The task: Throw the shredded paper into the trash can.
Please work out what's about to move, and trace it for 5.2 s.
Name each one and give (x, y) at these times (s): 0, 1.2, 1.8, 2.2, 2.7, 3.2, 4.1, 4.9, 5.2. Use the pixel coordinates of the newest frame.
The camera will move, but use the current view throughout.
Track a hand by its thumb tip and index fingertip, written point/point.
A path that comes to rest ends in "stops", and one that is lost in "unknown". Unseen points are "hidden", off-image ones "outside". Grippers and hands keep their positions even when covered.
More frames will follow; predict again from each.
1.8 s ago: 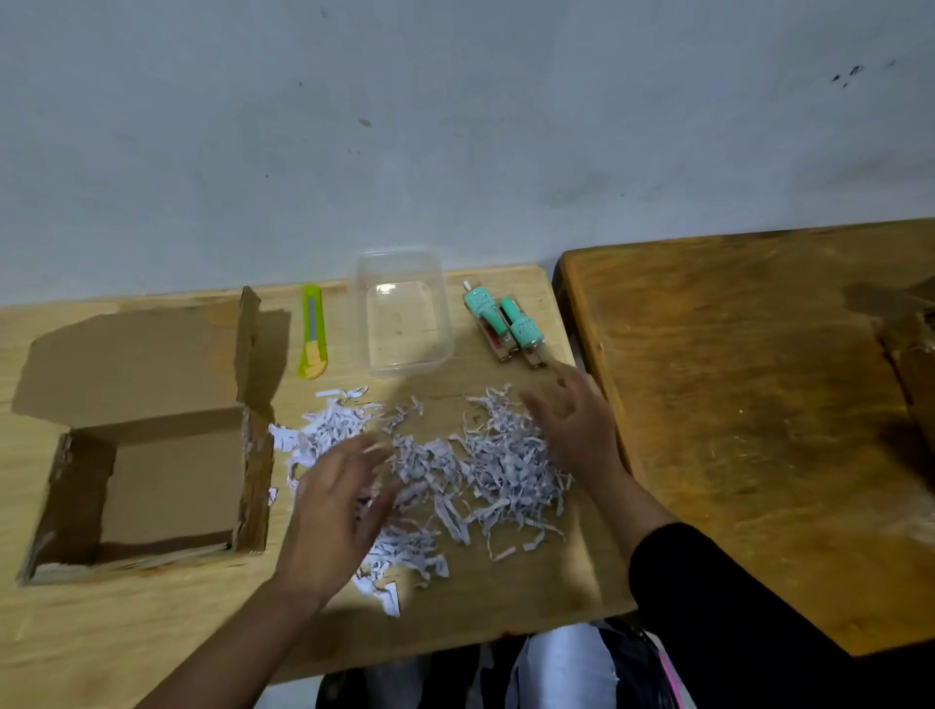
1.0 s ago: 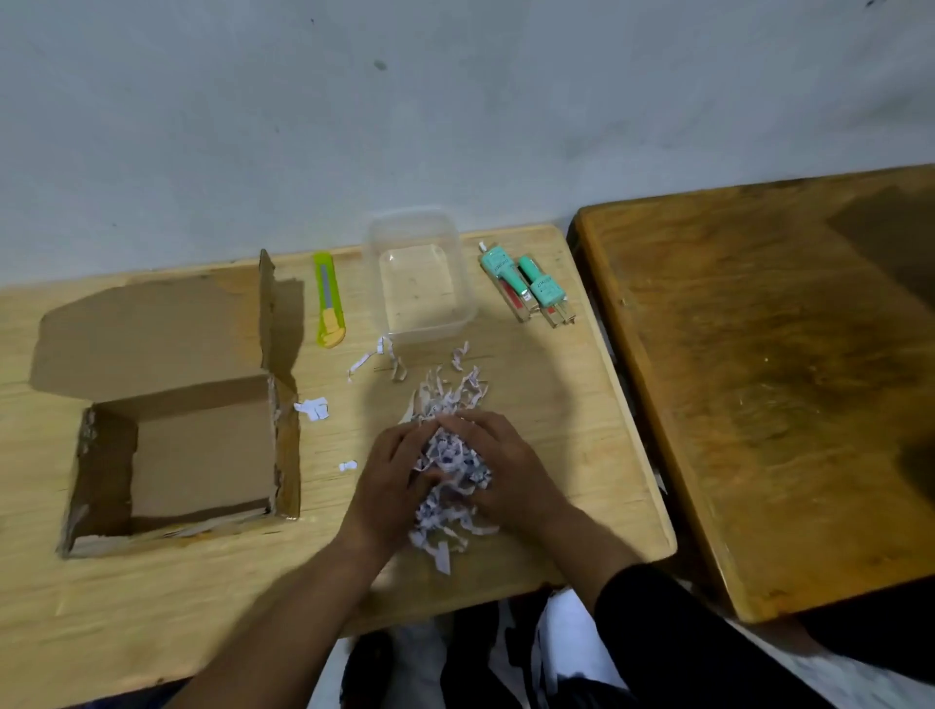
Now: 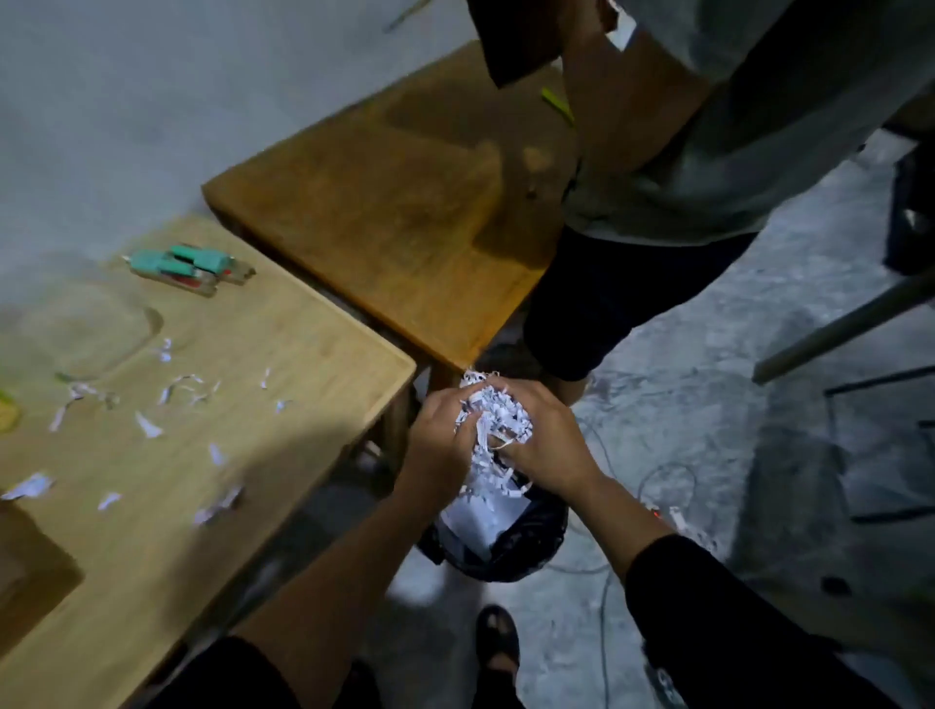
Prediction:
pile of shredded white paper: (492, 424) (482, 495) stops
small bunch of white paper scraps: (164, 417) (164, 417) (164, 417) (164, 417) (188, 397) (196, 397) (230, 439) (223, 419) (240, 424)
left hand: (476, 407)/(480, 386) (510, 386)/(490, 381) (262, 397)/(200, 385) (259, 469)/(191, 494) (177, 397)/(102, 402) (196, 400)/(171, 388) (202, 497)/(183, 472) (197, 509)/(181, 478) (197, 503)/(178, 475)
right hand: (486, 435)/(489, 380) (537, 366)/(542, 326) (318, 364)/(330, 309) (296, 422)/(313, 380) (212, 373)/(212, 330) (191, 377)/(193, 368) (250, 492)/(205, 413) (221, 436)/(214, 428) (232, 463)/(209, 416)

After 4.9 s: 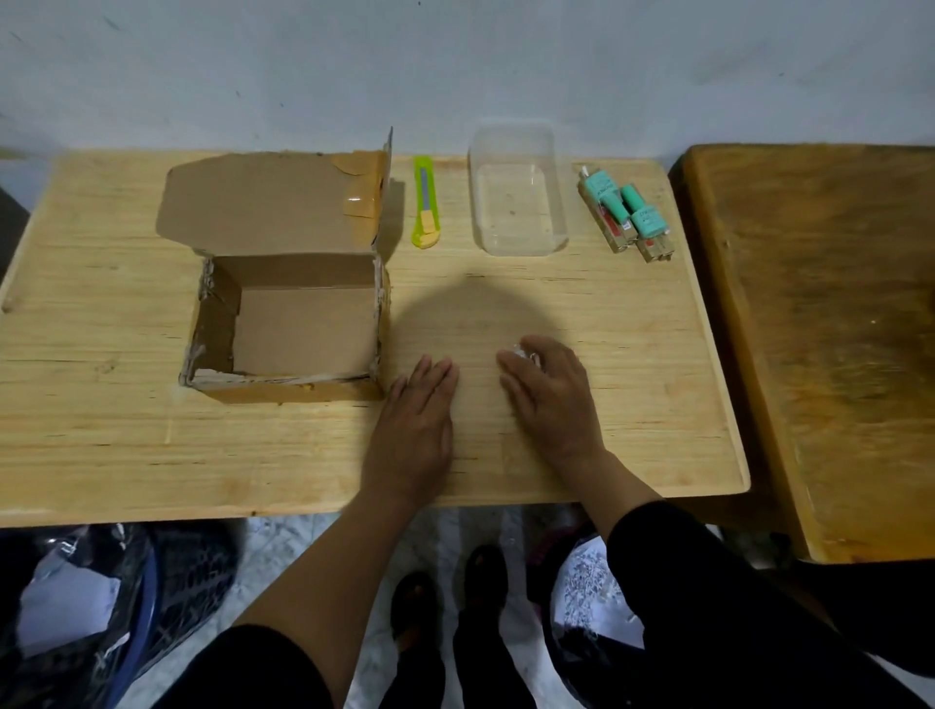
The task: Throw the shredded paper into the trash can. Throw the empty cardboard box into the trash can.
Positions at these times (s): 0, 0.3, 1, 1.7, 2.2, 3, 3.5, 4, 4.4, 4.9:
small bunch of white paper scraps: (526, 360) (536, 381) hidden hidden hidden hidden hidden hidden hidden hidden
open cardboard box: (288, 292) (288, 292) (288, 292) (288, 292) (288, 292) (288, 292) (288, 292) (268, 250) (336, 152) (811, 385)
left hand: (443, 411)/(451, 370) (448, 407)/(451, 366) (454, 405)/(453, 371) (608, 509)/(592, 449) (600, 507)/(595, 445) (553, 408)/(511, 350) (232, 371)/(132, 290) (165, 357)/(93, 247) (207, 271)/(140, 115) (664, 525)/(692, 274)
right hand: (508, 369)/(506, 354) (497, 402)/(515, 343) (547, 392)/(548, 393) (735, 604)/(723, 602) (726, 639)/(749, 619) (705, 430)/(748, 367) (327, 399)/(392, 277) (196, 360)/(276, 262) (244, 291)/(355, 183) (723, 602)/outside

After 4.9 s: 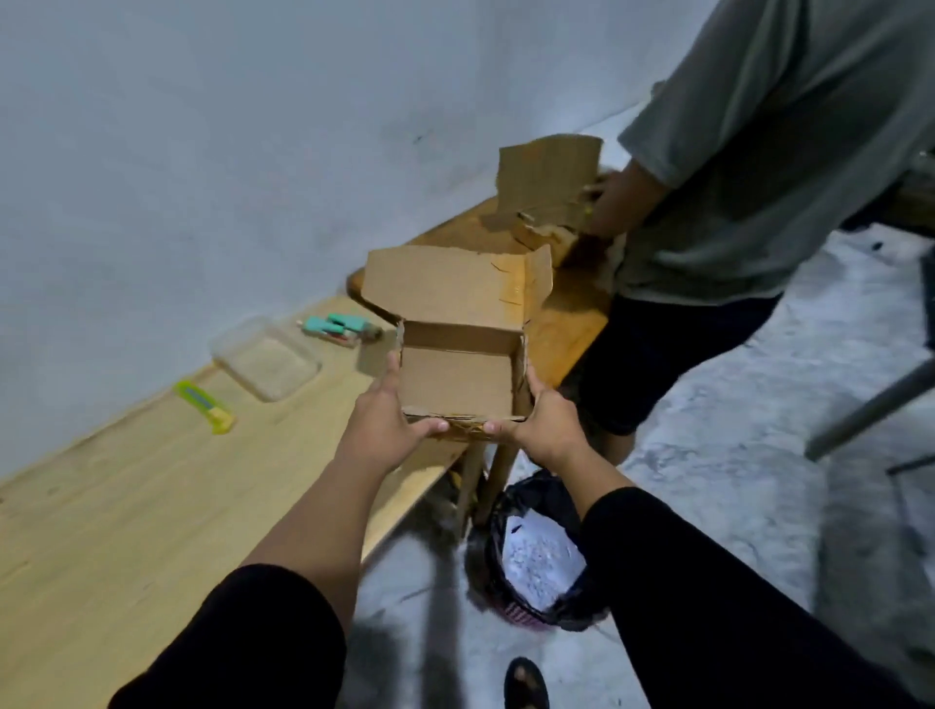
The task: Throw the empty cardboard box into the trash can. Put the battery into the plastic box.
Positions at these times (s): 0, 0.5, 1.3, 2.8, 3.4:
open cardboard box: (460, 351) (616, 442) (615, 495) hidden hidden
left hand: (450, 422)/(391, 347) (602, 497)/(566, 421) (589, 377)/(565, 348) (295, 372)/(228, 366) (306, 368)/(231, 361)
right hand: (479, 424)/(531, 361) (637, 512)/(670, 469) (621, 399)/(631, 363) (339, 346)/(353, 308) (329, 330)/(337, 304)

